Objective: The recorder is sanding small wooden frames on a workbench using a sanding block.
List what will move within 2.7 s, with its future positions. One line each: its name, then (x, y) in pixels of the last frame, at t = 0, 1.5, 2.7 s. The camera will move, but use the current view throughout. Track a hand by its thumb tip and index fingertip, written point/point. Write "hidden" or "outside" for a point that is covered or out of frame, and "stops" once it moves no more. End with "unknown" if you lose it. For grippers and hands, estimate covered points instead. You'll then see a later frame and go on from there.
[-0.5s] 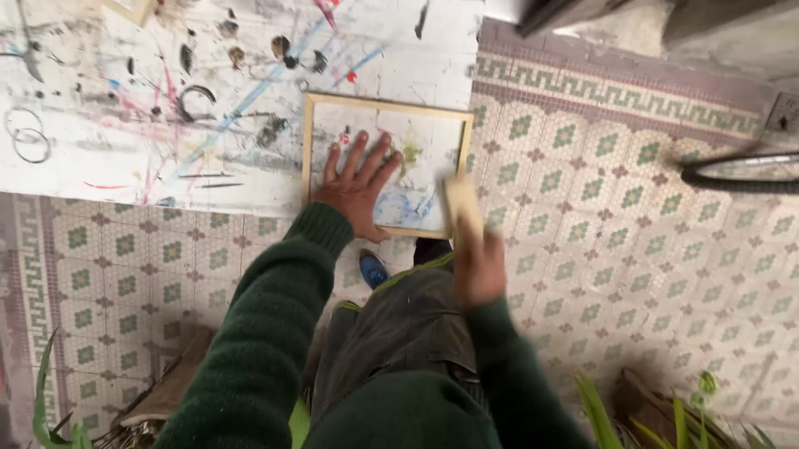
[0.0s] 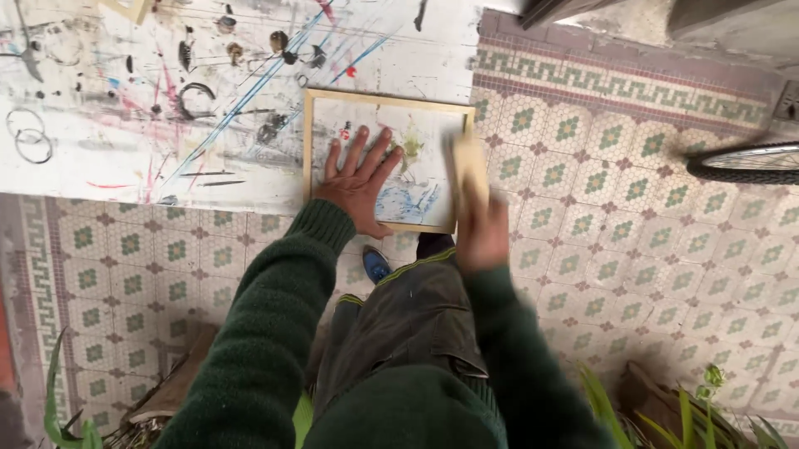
wooden sanding block: (471, 177) (485, 116) (462, 229)
right hand: (465, 206)/(472, 178) (490, 125)/(499, 96) (471, 225)/(475, 202)

